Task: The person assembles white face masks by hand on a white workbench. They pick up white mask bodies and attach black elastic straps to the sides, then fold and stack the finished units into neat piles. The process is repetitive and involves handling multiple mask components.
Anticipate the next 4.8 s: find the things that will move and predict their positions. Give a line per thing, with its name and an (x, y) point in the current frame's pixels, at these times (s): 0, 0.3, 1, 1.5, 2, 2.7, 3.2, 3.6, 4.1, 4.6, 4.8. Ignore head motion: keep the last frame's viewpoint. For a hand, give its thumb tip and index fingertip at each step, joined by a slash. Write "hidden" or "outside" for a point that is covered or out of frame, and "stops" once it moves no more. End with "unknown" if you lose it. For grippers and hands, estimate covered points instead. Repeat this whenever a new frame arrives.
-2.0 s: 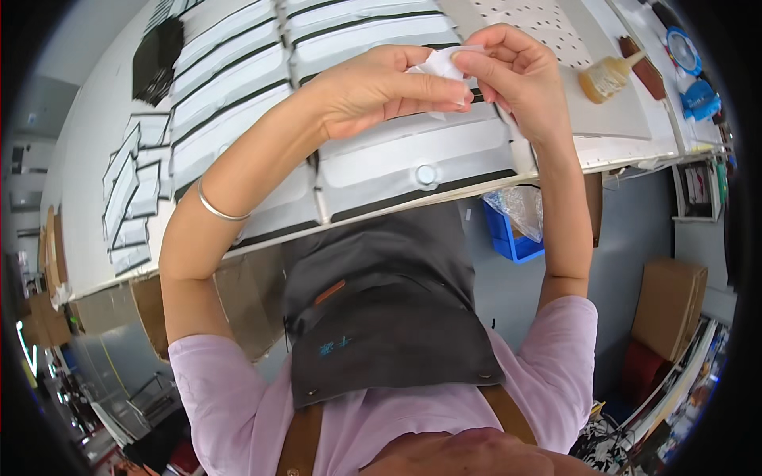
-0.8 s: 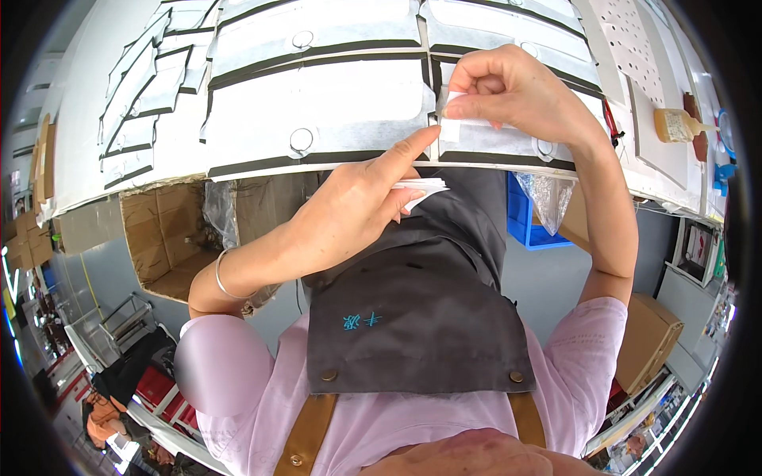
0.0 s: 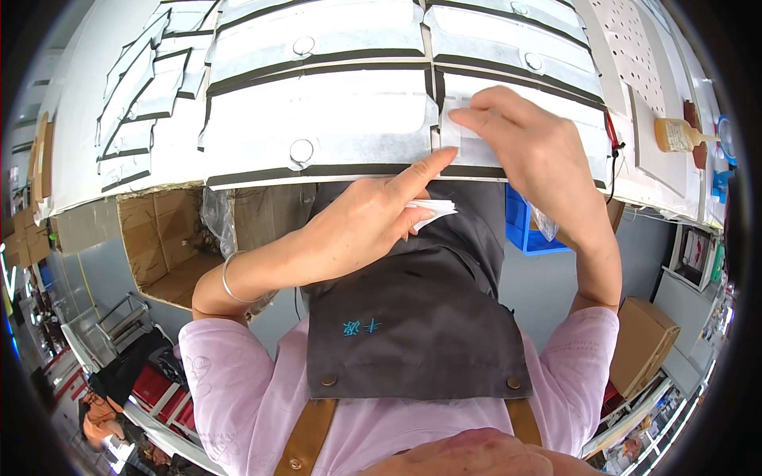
bunch of white fabric strips: (431, 211) (428, 204) (369, 145) (397, 189) (401, 193) (388, 125) (371, 70) (327, 63) (420, 88) (432, 91) (435, 91)
small white fabric strip: hidden hidden hidden hidden hidden hidden hidden (479, 76) (444, 37) stops
left hand: (424, 211)/(452, 148) (426, 209)/(447, 156) (383, 165)/(395, 127) (396, 205)/(414, 156) (401, 209)/(416, 156) (405, 151)/(421, 101) (371, 55)/(403, 43) (337, 52)/(364, 43) (380, 85)/(413, 79) (402, 82)/(429, 83) (402, 84)/(428, 85)
right hand: (488, 138)/(469, 114) (493, 146)/(465, 114) (436, 125)/(445, 122) (420, 113)/(437, 115) (422, 117)/(436, 111) (469, 122)/(433, 89) (427, 136)/(430, 96) (487, 75)/(486, 72) (450, 18)/(464, 24) (441, 15)/(454, 18) (440, 16)/(449, 19)

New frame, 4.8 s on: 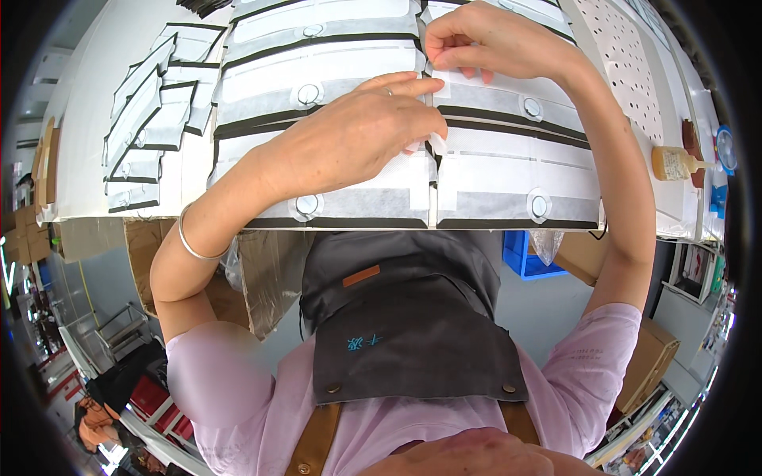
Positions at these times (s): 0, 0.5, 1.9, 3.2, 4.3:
bunch of white fabric strips: (435, 143) (440, 142) (345, 68) (416, 149) outside
left hand: (403, 135)/(428, 136) (412, 137)/(438, 136) (353, 67)/(361, 88) (403, 148)/(396, 137) outside/(385, 17)
right hand: (442, 62)/(451, 64) (470, 58)/(459, 51) (403, 67)/(416, 71) (408, 61)/(424, 64) (467, 93)/(434, 68)

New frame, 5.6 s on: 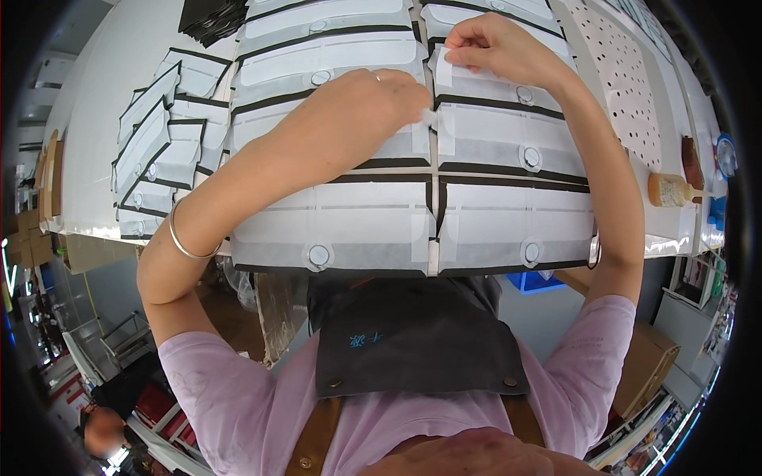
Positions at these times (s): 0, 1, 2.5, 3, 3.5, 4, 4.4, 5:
bunch of white fabric strips: (427, 119) (430, 126) (433, 129) (442, 127) (438, 128) (427, 131) (383, 115) (410, 118)
small white fabric strip: hidden hidden hidden hidden hidden (474, 69) (418, 73) (413, 63)
left hand: (407, 119)/(411, 106) (411, 125)/(408, 116) (410, 131)/(405, 124) (430, 128)/(422, 117) (426, 127)/(419, 114) (417, 128)/(412, 115) (370, 120)/(366, 110) (405, 124)/(395, 114)
right hand: (451, 59)/(460, 61) (447, 55)/(450, 54) (449, 54)/(452, 61) (450, 55)/(450, 56) (490, 75)/(452, 65) (492, 52)/(460, 34) (420, 59)/(389, 30) (417, 49)/(393, 24)

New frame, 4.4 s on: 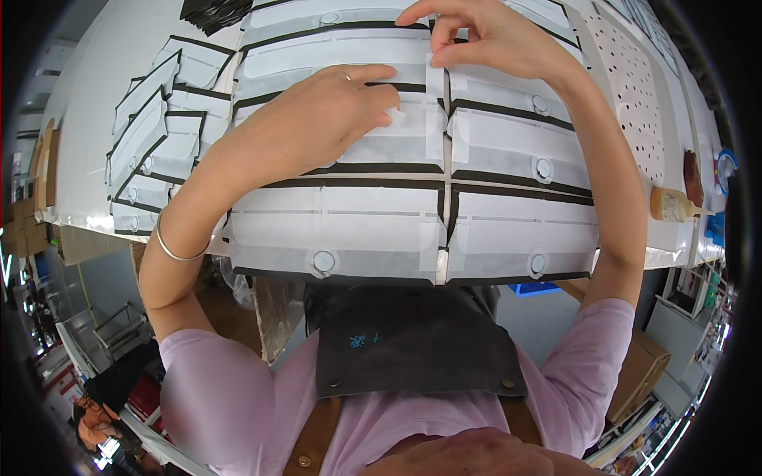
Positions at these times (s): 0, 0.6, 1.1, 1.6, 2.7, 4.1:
bunch of white fabric strips: (394, 117) (422, 121) (423, 118) (432, 93) (411, 39) (427, 35)
left hand: (381, 122)/(377, 110) (417, 128)/(406, 116) (414, 124)/(406, 113) (427, 98)/(414, 88) (427, 55)/(420, 64) (413, 41)/(412, 39)
right hand: (436, 61)/(405, 27) (432, 49)/(408, 21) (440, 37)/(425, 15) (503, 72)/(469, 59) (499, 75)/(474, 44) (449, 14)/(449, 13)

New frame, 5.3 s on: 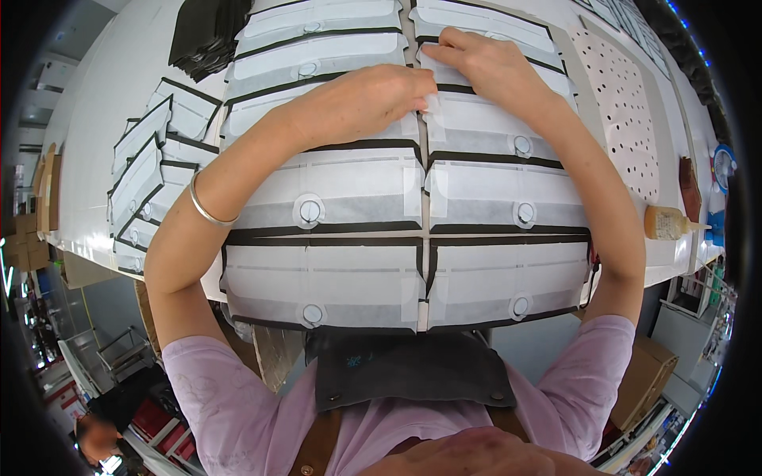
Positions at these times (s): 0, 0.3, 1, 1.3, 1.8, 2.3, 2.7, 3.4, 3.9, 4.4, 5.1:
bunch of white fabric strips: (431, 105) (405, 49) (214, 176) (162, 246) (171, 274) (278, 193) (335, 66) (392, 90) (400, 91) (388, 86) (399, 75)
small white fabric strip: hidden hidden hidden hidden hidden hidden (404, 76) (397, 54) (398, 55) (397, 51) hidden
left hand: (422, 106)/(421, 99) (416, 63)/(419, 74) (216, 188)/(248, 171) (162, 254)/(181, 236) (183, 274)/(187, 255) (290, 202)/(306, 186) (351, 69)/(355, 85) (388, 92)/(392, 81) (394, 95)/(397, 80) (384, 89)/(377, 84) (397, 73)/(401, 54)
right hand: (465, 64)/(432, 50) (454, 61)/(440, 42) (233, 248)/(230, 199) (203, 346)/(205, 333) (181, 292)/(197, 267) (297, 188)/(306, 184) (411, 62)/(415, 58) (397, 40)/(400, 38) (397, 42)/(398, 37) (402, 33)/(405, 34) (434, 1)/(437, 5)

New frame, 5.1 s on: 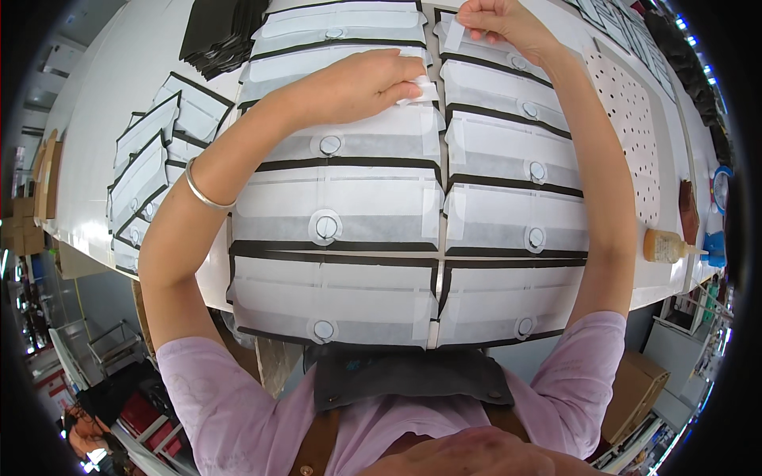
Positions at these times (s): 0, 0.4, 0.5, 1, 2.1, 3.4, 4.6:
bunch of white fabric strips: (420, 90) (433, 71) (434, 72) (428, 72) (447, 76) (368, 32) (416, 56)
left hand: (419, 89)/(422, 69) (436, 70)/(426, 64) (437, 72)/(421, 67) (428, 72)/(415, 70) (444, 81)/(434, 71) (391, 33)/(378, 48) (416, 60)/(404, 60)
right hand: (458, 16)/(459, 21) (447, 19)/(447, 21) (449, 17)/(448, 20) (450, 19)/(449, 24) (446, 21)/(446, 19) (472, 47)/(441, 27) (415, 17)/(419, 20)

